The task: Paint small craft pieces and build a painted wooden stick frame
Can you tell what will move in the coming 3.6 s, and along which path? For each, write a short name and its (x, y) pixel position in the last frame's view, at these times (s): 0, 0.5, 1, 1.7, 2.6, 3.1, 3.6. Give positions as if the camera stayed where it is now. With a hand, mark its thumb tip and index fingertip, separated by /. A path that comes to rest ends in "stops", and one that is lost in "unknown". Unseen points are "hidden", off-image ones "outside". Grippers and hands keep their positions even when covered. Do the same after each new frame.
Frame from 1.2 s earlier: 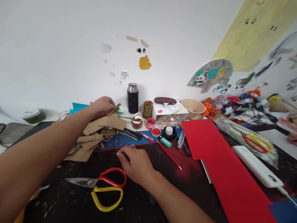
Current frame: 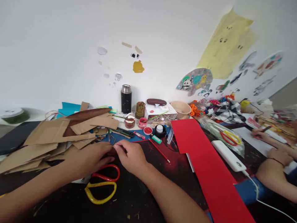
black ink bottle with white cap: (160, 131) (160, 131) (160, 130) (161, 116) (171, 104) (169, 104) (168, 103)
left hand: (113, 159)/(114, 159) (134, 151)/(134, 152) (133, 153)/(133, 152) stops
right hand: (115, 146)/(113, 148) (140, 130)/(136, 132) (155, 130)/(163, 121) (157, 114)/(162, 116) (167, 102)/(174, 103) (166, 100)/(172, 102) (170, 101)/(173, 99)

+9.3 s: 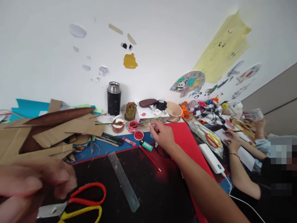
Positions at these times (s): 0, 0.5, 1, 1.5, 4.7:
long wooden stick: (149, 125) (144, 153) (98, 147) (62, 159) hidden
right hand: (150, 125)/(149, 125) (160, 125)/(159, 129) (118, 135)/(120, 139) (111, 147)/(112, 148) (145, 135)/(146, 136)

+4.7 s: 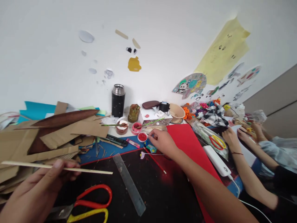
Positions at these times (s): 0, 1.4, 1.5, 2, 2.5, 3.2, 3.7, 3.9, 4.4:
long wooden stick: hidden (77, 180) (79, 182) (88, 186) (88, 188) (89, 185) (88, 185) (88, 185) (83, 180)
short wooden stick piece: (149, 135) (87, 169) (89, 170) (99, 176) (99, 173) (100, 170) stops
right hand: (149, 137)/(149, 137) (95, 167)/(97, 168) (97, 164)/(100, 164) (96, 166)/(100, 168) (99, 164)/(101, 165) (99, 166)/(98, 165) stops

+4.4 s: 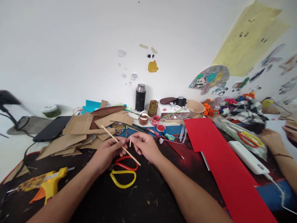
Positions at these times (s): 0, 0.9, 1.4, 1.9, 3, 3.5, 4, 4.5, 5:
long wooden stick: (121, 145) (109, 139) (110, 139) (116, 136) (116, 136) (107, 138) (110, 140) stops
short wooden stick piece: (130, 142) (127, 152) (126, 154) (129, 152) hidden (129, 146) (130, 148) (130, 154) (130, 154)
left hand: (127, 141)/(127, 142) (116, 131)/(117, 132) (116, 132)/(118, 133) unknown
right hand: (129, 137)/(129, 140) (121, 149)/(127, 153) (119, 152)/(125, 155) (122, 149)/(128, 153) (136, 134)/(137, 138) (129, 147)/(131, 149) (129, 149)/(131, 149) (132, 138)/(132, 141) (134, 134)/(136, 141)

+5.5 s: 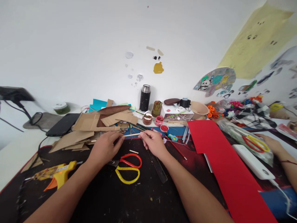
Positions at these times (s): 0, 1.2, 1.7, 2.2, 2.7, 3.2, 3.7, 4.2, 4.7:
long wooden stick: (117, 137) (117, 137) (118, 138) (121, 142) (124, 146) stops
short wooden stick piece: (134, 152) (133, 151) (132, 148) (139, 143) (136, 150) stops
left hand: (125, 137)/(124, 138) (125, 136)/(125, 137) (124, 137)/(125, 139) (127, 144)/(127, 146) (130, 149)/(130, 152) stops
right hand: (140, 132)/(139, 138) (134, 151)/(134, 150) (133, 149)/(133, 150) (137, 141)/(140, 144) (136, 150)/(137, 151) stops

